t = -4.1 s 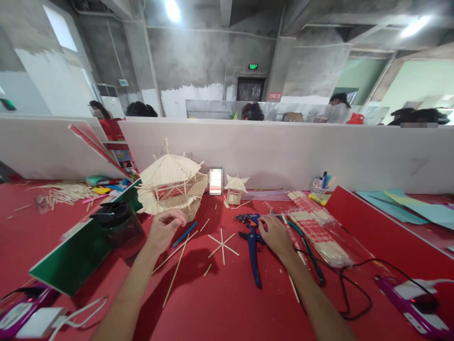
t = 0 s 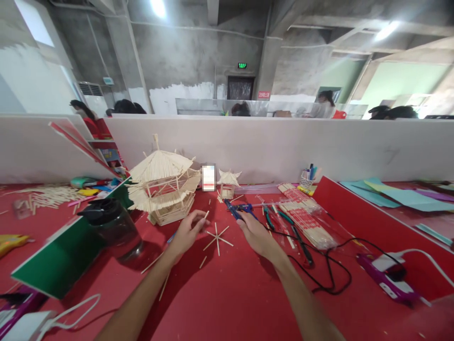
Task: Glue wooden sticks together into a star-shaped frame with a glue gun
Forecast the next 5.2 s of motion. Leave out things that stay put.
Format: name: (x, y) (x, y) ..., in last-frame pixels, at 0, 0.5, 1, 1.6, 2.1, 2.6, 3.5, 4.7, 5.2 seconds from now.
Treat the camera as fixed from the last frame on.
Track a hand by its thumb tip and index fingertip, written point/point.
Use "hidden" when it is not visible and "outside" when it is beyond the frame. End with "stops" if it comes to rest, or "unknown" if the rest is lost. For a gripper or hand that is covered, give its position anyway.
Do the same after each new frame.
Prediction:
dark blue cutting pliers: (237, 215) (222, 226) (221, 226) (222, 230) stops
short wooden stick: (205, 217) (209, 224) (209, 226) (209, 228) hidden hidden hidden hidden hidden
left hand: (205, 218)/(207, 218) (213, 224)/(210, 224) (214, 227)/(209, 227) (212, 229)/(213, 221) (205, 232)/(212, 229) (204, 231)/(209, 230) (203, 231)/(210, 229) stops
right hand: (239, 220)/(234, 214) (227, 231)/(221, 225) (225, 233)/(218, 226) (222, 233)/(224, 239) (220, 235)/(228, 237) (219, 233)/(226, 239) stops

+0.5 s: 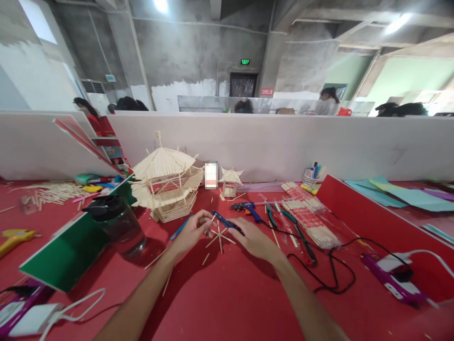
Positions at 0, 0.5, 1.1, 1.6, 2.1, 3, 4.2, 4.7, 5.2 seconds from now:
left hand: (216, 221)/(212, 221) (217, 224)/(211, 223) (214, 226)/(215, 218) (207, 228)/(214, 225) (206, 228)/(212, 227) (206, 228)/(212, 226) (207, 227)/(214, 225) (208, 227)/(215, 225) (204, 228)/(211, 224)
right hand: (230, 228)/(224, 222) (228, 230)/(221, 223) (224, 230)/(226, 236) (223, 232)/(230, 234) (222, 230)/(229, 236) (222, 228)/(228, 235) (223, 228)/(230, 235) (223, 228)/(229, 236) (221, 228)/(230, 231)

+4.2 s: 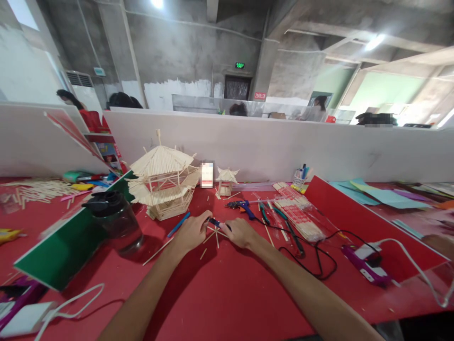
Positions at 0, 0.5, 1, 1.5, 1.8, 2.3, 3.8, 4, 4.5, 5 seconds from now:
blue hot glue gun: (242, 205) (242, 205) (242, 205) (242, 205) (242, 205) (242, 205) (242, 205) (242, 205) (247, 195) (245, 203)
dark blue cutting pliers: (220, 225) (220, 224) (219, 223) (197, 219) (199, 217) (214, 224) (248, 239) stops
left hand: (205, 224)/(212, 222) (206, 224)/(213, 221) (203, 224)/(209, 221) (185, 227)/(189, 224) (191, 223)/(193, 222) (202, 223)/(198, 225) (191, 228)/(195, 230) (194, 228)/(197, 231) (205, 234)/(206, 236) (209, 235)/(208, 236)
right hand: (220, 224)/(226, 232) (220, 225)/(226, 232) (218, 224)/(227, 228) (194, 221)/(209, 216) (201, 220)/(215, 216) (215, 228)/(227, 226) (246, 209)/(250, 208) (244, 209)/(250, 210) (253, 204)/(253, 200) (244, 209)/(241, 208)

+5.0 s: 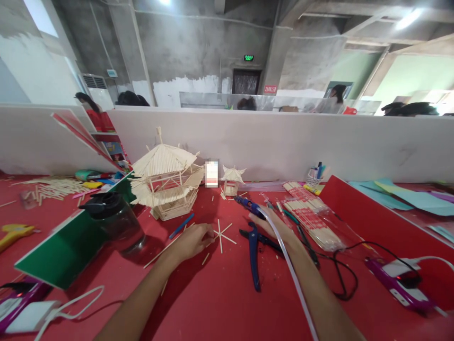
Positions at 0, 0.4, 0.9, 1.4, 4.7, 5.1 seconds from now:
blue hot glue gun: (250, 206) (241, 221) (241, 223) (239, 224) (242, 222) (243, 221)
right hand: (249, 212)/(246, 210) (238, 222)/(242, 234) (237, 225)/(240, 233) stops

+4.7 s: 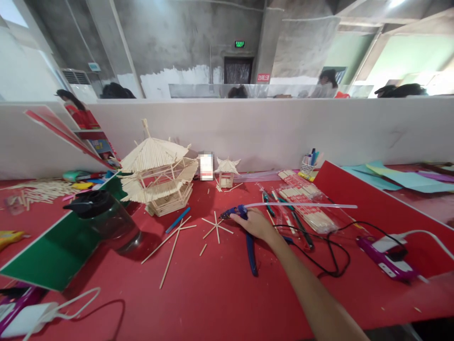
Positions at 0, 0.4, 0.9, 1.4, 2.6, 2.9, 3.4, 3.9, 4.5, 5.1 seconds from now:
right hand: (231, 214)/(234, 221) (231, 214)/(235, 222) (231, 214)/(233, 220) (230, 214)/(233, 220) (232, 215)/(238, 225) (231, 215)/(238, 225) stops

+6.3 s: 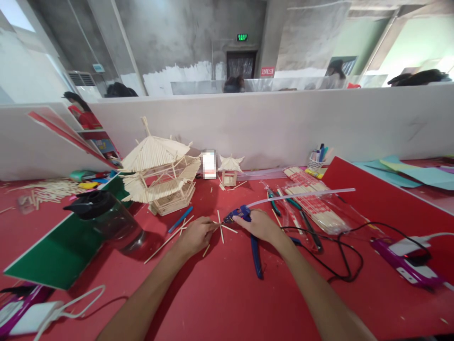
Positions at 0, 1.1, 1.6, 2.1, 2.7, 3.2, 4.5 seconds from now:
blue hot glue gun: (240, 213) (244, 209) (243, 209) (240, 200) (239, 197) (236, 203) (241, 207)
left hand: (212, 228)/(222, 227) (209, 232)/(221, 232) (212, 231)/(221, 232) (207, 229)/(211, 236) (217, 233)/(220, 236) unknown
right hand: (235, 216)/(244, 228) (239, 212)/(246, 225) (238, 212)/(246, 224) (235, 202)/(245, 211) (237, 196)/(244, 207) (232, 202)/(237, 212) (236, 207)/(246, 217)

